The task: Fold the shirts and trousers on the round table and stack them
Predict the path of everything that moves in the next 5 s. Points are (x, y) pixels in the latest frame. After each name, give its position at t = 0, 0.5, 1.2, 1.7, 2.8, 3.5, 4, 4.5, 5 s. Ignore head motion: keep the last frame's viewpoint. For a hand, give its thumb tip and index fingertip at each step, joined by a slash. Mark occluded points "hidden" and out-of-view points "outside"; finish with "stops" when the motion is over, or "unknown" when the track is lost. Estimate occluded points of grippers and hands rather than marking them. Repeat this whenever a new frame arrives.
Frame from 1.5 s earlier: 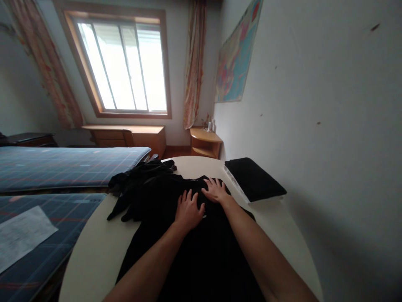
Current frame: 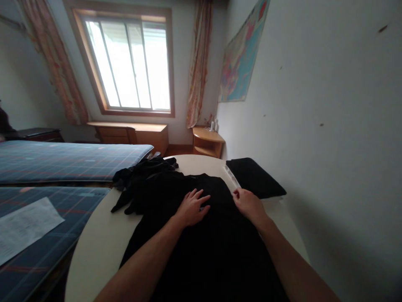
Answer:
black T-shirt with yellow and white print: (201, 237) (202, 240) (196, 241) (196, 241) (195, 241) (193, 236) (193, 235) (193, 237) (193, 239)
left hand: (209, 207)/(210, 196) (213, 212)/(216, 207) (206, 200)/(210, 192) (204, 204)/(214, 195) (206, 200)/(209, 196) (208, 210)/(213, 204) (205, 207)/(210, 198) (204, 206)/(209, 197) (201, 200)/(205, 195)
right hand: (234, 195)/(233, 196) (239, 207)/(243, 209) (217, 220)/(214, 212) (218, 214)/(219, 217) (206, 231)/(202, 226) (200, 185)/(199, 184) (204, 178)/(204, 175) (211, 196)/(206, 187) (204, 211)/(206, 199)

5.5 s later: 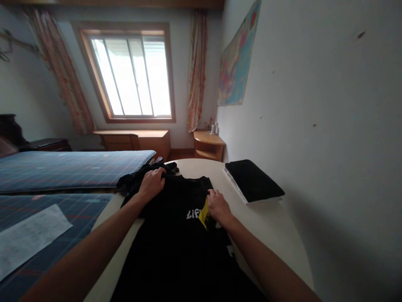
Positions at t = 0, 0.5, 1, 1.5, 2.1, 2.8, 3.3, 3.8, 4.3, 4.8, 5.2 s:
black T-shirt with yellow and white print: (187, 239) (187, 234) (194, 219) (197, 229) (201, 241) (195, 240) (192, 235) (194, 235) stops
left hand: (164, 179)/(165, 174) (169, 172)/(174, 173) (176, 169)/(181, 160) (202, 198)/(206, 192) (208, 209)/(215, 199) (211, 212)/(209, 200) outside outside outside (243, 295)/(241, 293) (232, 288)/(239, 289)
right hand: (208, 197)/(208, 192) (213, 190)/(209, 186) (216, 179)/(216, 171) (217, 191)/(217, 188) (244, 245)/(248, 245) (220, 227)/(218, 230) (225, 200)/(225, 202) (227, 205)/(224, 201) stops

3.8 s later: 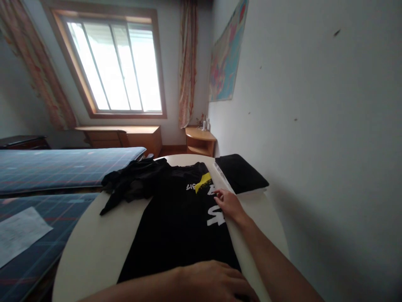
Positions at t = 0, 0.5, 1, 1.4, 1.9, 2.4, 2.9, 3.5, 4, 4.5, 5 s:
black T-shirt with yellow and white print: (183, 228) (184, 229) (184, 228) (184, 228) (185, 228) (184, 230) (184, 230) (184, 230) (185, 231) (192, 230) (191, 230)
left hand: outside (236, 296)/(237, 293) (228, 279)/(227, 277) (218, 274)/(224, 274) (204, 283)/(207, 284) (207, 284)/(211, 290) (223, 298)/(227, 295) outside outside/(246, 286) (232, 285)/(243, 263) (153, 186)/(151, 177)
right hand: (216, 197)/(213, 194) (217, 197)/(214, 194) (217, 197)/(214, 194) (218, 197)/(215, 194) (217, 197)/(215, 195) (217, 198)/(215, 195) (217, 198)/(215, 196) (216, 198)/(215, 196) (219, 200)/(216, 197) (219, 199)/(217, 196) (200, 197)/(203, 194)

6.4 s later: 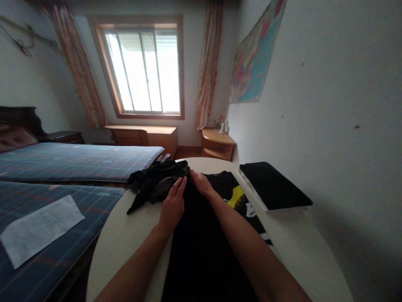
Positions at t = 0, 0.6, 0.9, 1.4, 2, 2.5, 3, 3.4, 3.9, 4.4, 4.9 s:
black T-shirt with yellow and white print: (216, 235) (216, 235) (217, 236) (217, 234) (217, 234) (217, 237) (218, 237) (219, 237) (229, 236) stops
left hand: (179, 195)/(186, 178) (178, 204)/(182, 188) (175, 208)/(185, 196) (178, 210)/(190, 206) (184, 199)/(181, 195) (180, 198)/(179, 195) (191, 206)/(190, 201) (195, 209)/(196, 206) (212, 230)/(220, 215) (214, 231)/(226, 228) (219, 245)/(224, 229)
right hand: (191, 171)/(188, 178) (199, 179)/(198, 173) (203, 179)/(203, 172) (193, 178)/(195, 171) (193, 178)/(191, 171) (187, 211)/(192, 193) (186, 186)/(194, 180) (196, 184)/(197, 179) (208, 186)/(207, 178) (210, 186)/(207, 179) (210, 199)/(210, 186)

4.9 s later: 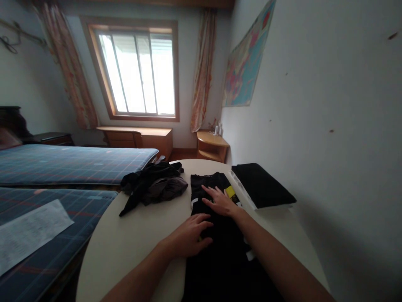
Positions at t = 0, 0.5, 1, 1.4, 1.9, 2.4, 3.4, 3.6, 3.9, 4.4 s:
black T-shirt with yellow and white print: (220, 236) (221, 236) (221, 236) (221, 236) (223, 237) (222, 237) (219, 227) (219, 224) (219, 226) (225, 238)
left hand: (211, 243)/(216, 227) (212, 245)/(215, 222) (207, 245)/(206, 235) (213, 230)/(216, 231) (217, 250)/(226, 241) (205, 228)/(206, 216) (198, 216)/(196, 203) (201, 219)/(200, 212) (210, 246)/(205, 239) (217, 270)/(222, 245)
right hand: (203, 200)/(203, 187) (202, 197)/(202, 187) (203, 195)/(209, 196) (206, 197)/(211, 200) (211, 198)/(214, 198) (212, 194)/(211, 190) (212, 182)/(211, 177) (214, 179)/(213, 175) (213, 181)/(212, 179) (215, 207)/(211, 202)

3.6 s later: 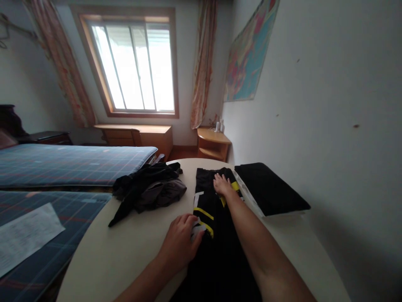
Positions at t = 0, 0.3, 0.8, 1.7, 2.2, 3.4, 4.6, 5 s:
black T-shirt with yellow and white print: (220, 233) (221, 237) (228, 257) (229, 260) (230, 263) (231, 262) (226, 252) (226, 249)
left hand: (200, 230)/(200, 222) (211, 266)/(204, 256) outside/(225, 267) outside outside (196, 225)/(198, 220) outside outside
right hand: (214, 180)/(214, 175) (214, 183)/(213, 180) (217, 215)/(211, 209) (219, 227)/(215, 229) (223, 227)/(218, 228) outside (216, 209)/(218, 204) (216, 195)/(219, 197)

